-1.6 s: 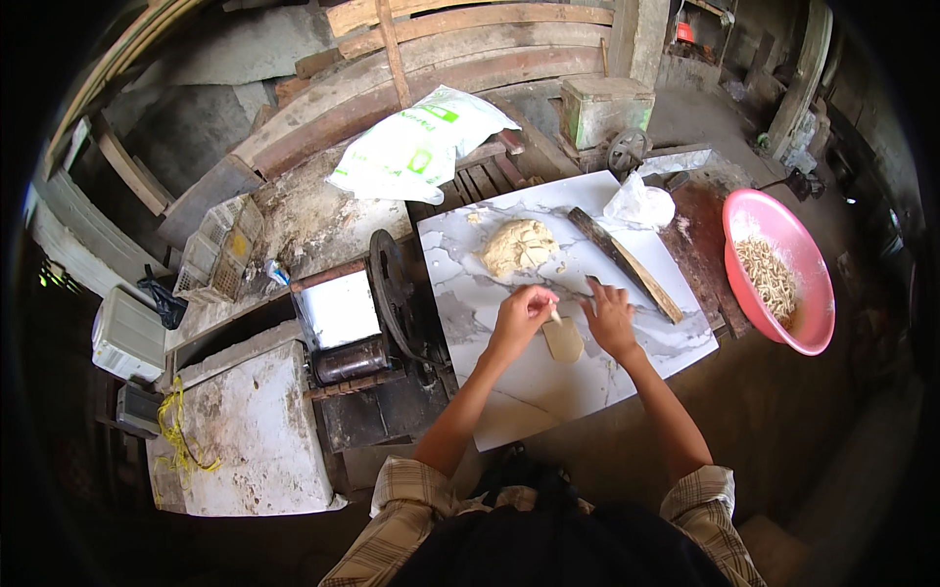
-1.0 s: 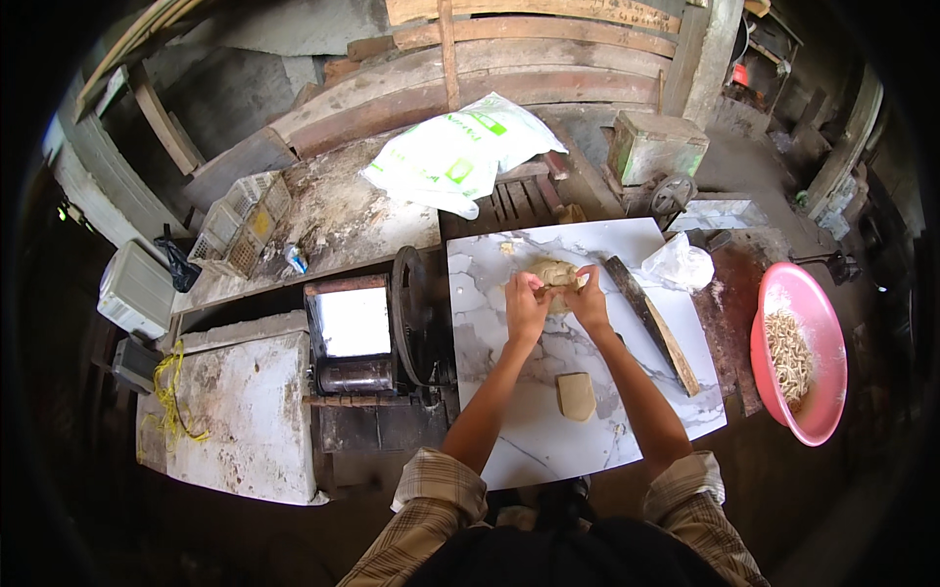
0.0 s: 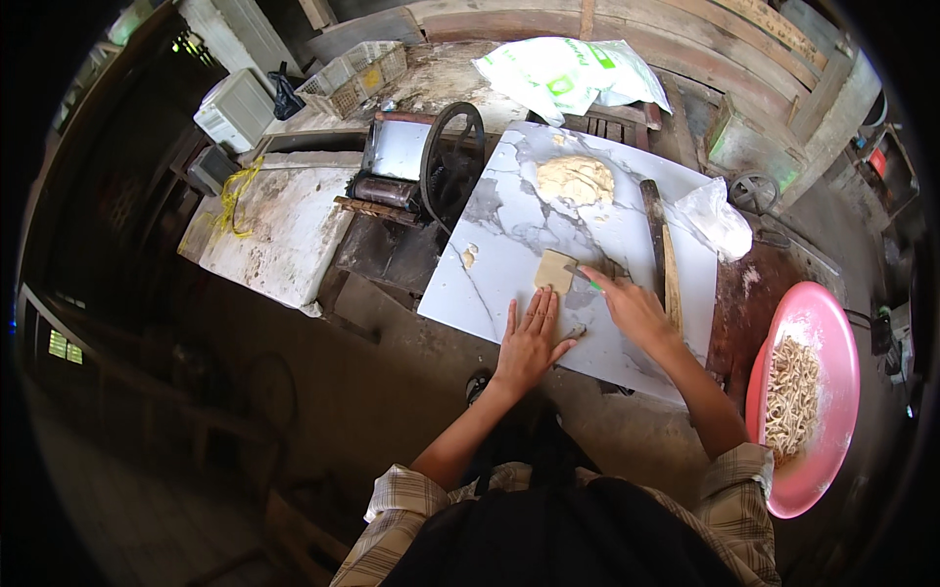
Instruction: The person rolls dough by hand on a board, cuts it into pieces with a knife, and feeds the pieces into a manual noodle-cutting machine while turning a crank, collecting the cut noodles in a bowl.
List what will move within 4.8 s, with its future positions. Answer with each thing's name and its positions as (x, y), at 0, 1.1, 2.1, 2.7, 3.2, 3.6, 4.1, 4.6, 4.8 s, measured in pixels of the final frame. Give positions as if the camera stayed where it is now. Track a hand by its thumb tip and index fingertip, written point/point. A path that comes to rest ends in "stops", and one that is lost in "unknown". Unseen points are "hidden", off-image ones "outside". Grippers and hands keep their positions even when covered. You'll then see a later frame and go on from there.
green-handled knife: (599, 285) (602, 298) (617, 286) (626, 297) stops
thin dough trimming: hidden hidden (544, 293) (566, 251) (586, 187) hidden hidden hidden hidden
left hand: (574, 341)/(554, 294) (561, 336)/(542, 292) (544, 295)/(543, 284) (562, 254)/(558, 246) (574, 189)/(567, 176) (545, 277)/(556, 253) (545, 270)/(556, 254) (553, 271)/(555, 261) (563, 271)/(566, 261)
right hand: (609, 296)/(590, 264) (593, 303)/(564, 278) (611, 292)/(615, 266) (573, 259)/(578, 249) (596, 198)/(609, 192) (576, 287)/(579, 259) (569, 279)/(573, 262) (572, 276)/(575, 268) (577, 282)/(580, 276)

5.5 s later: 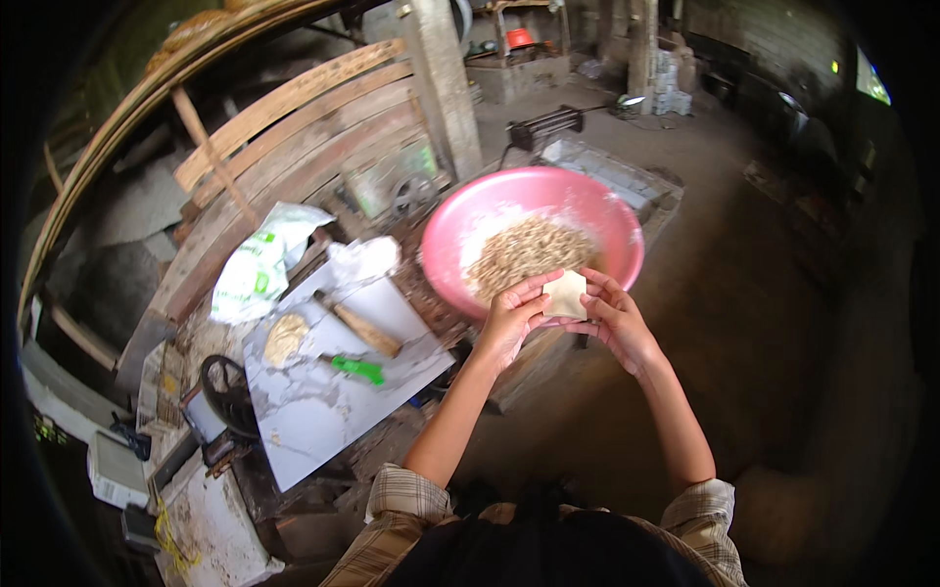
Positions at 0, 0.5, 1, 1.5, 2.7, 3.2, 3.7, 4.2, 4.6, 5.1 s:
small flat dough sheet: (564, 295) (630, 216) (583, 153) (547, 105) (513, 146) (521, 135) (543, 122) (511, 166) hidden hidden
noodle cutter crank handle: (629, 103) (629, 103) (629, 103) (628, 108) (561, 102) (614, 156) (608, 81) (563, 126) (613, 157) (614, 86)
left hand: (549, 297)/(556, 271) (622, 220)/(619, 196) (575, 154)/(582, 147) (534, 111)/(541, 105) (558, 147)/(555, 146) (514, 175)/(511, 171) (514, 159)/(516, 150) (511, 164)/(513, 155) (511, 168)/(512, 158) (510, 172)/(512, 162)
right hand: (582, 293)/(577, 273) (635, 223)/(631, 193) (590, 158)/(585, 128) (614, 109)/(614, 107) (544, 94)/(550, 107) (596, 150)/(603, 165) (587, 69)/(592, 80) (549, 119)/(556, 134) (597, 153)/(606, 168) (594, 77)/(601, 87)

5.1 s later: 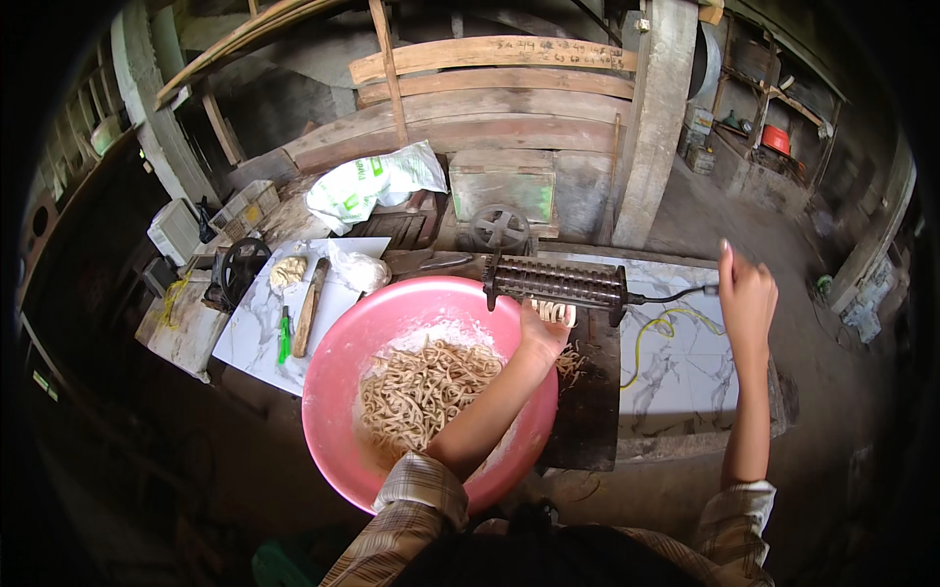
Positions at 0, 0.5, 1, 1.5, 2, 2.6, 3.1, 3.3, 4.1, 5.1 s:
large lump of dough: (286, 271) (286, 271) (286, 271) (286, 271) (286, 271) (286, 271) (286, 271) (286, 271) (286, 271) (316, 280)
noodle cutter crank handle: (742, 288) (721, 242) (721, 242) (721, 242) (721, 242) (721, 242) (721, 242) (721, 242) hidden hidden
bunch of cut noodles: (551, 311) (524, 347) (434, 352) (428, 337) (429, 360) (424, 404) hidden hidden hidden hidden
left hand: (532, 290)/(545, 280) (493, 320)/(507, 324) (437, 336)/(441, 329) (409, 344)/(408, 339) (420, 353)/(421, 349) (405, 404)/(404, 401) (313, 547)/(325, 555) outside (261, 471)/(270, 475) (310, 266)/(315, 262)
right hand: (721, 249)/(725, 271) (673, 286)/(670, 284) (469, 349)/(446, 355) (445, 347)/(452, 339) (452, 356)/(447, 351) (459, 403)/(438, 394) (540, 546)/(544, 542) (512, 552)/(516, 553) (297, 445)/(296, 446) (330, 259)/(343, 271)

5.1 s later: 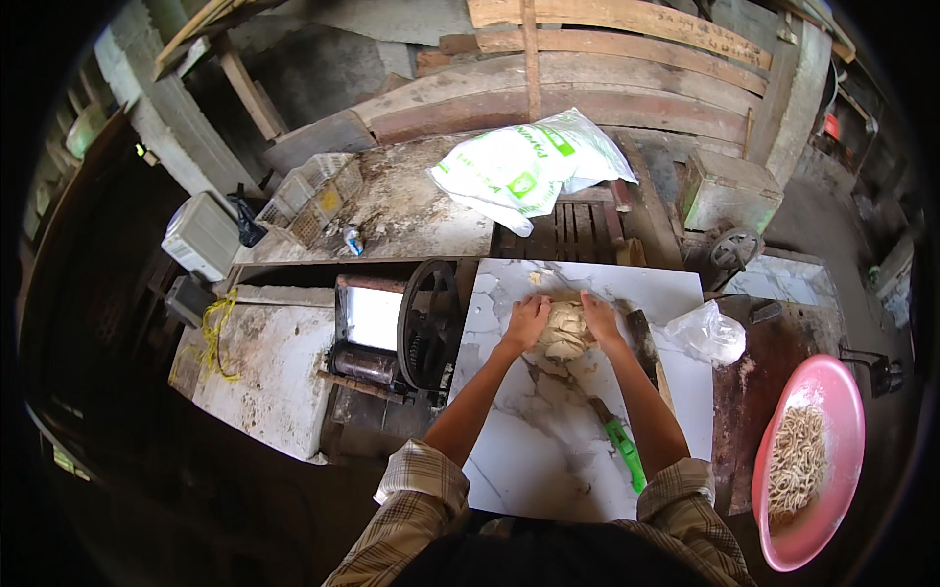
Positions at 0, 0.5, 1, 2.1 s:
left hand: (546, 306)/(545, 295) (570, 312)/(560, 311) (551, 312)/(551, 301) (571, 300)/(566, 304)
right hand: (576, 292)/(578, 304) (585, 303)/(592, 315) (573, 312)/(585, 302) (604, 291)/(602, 308)

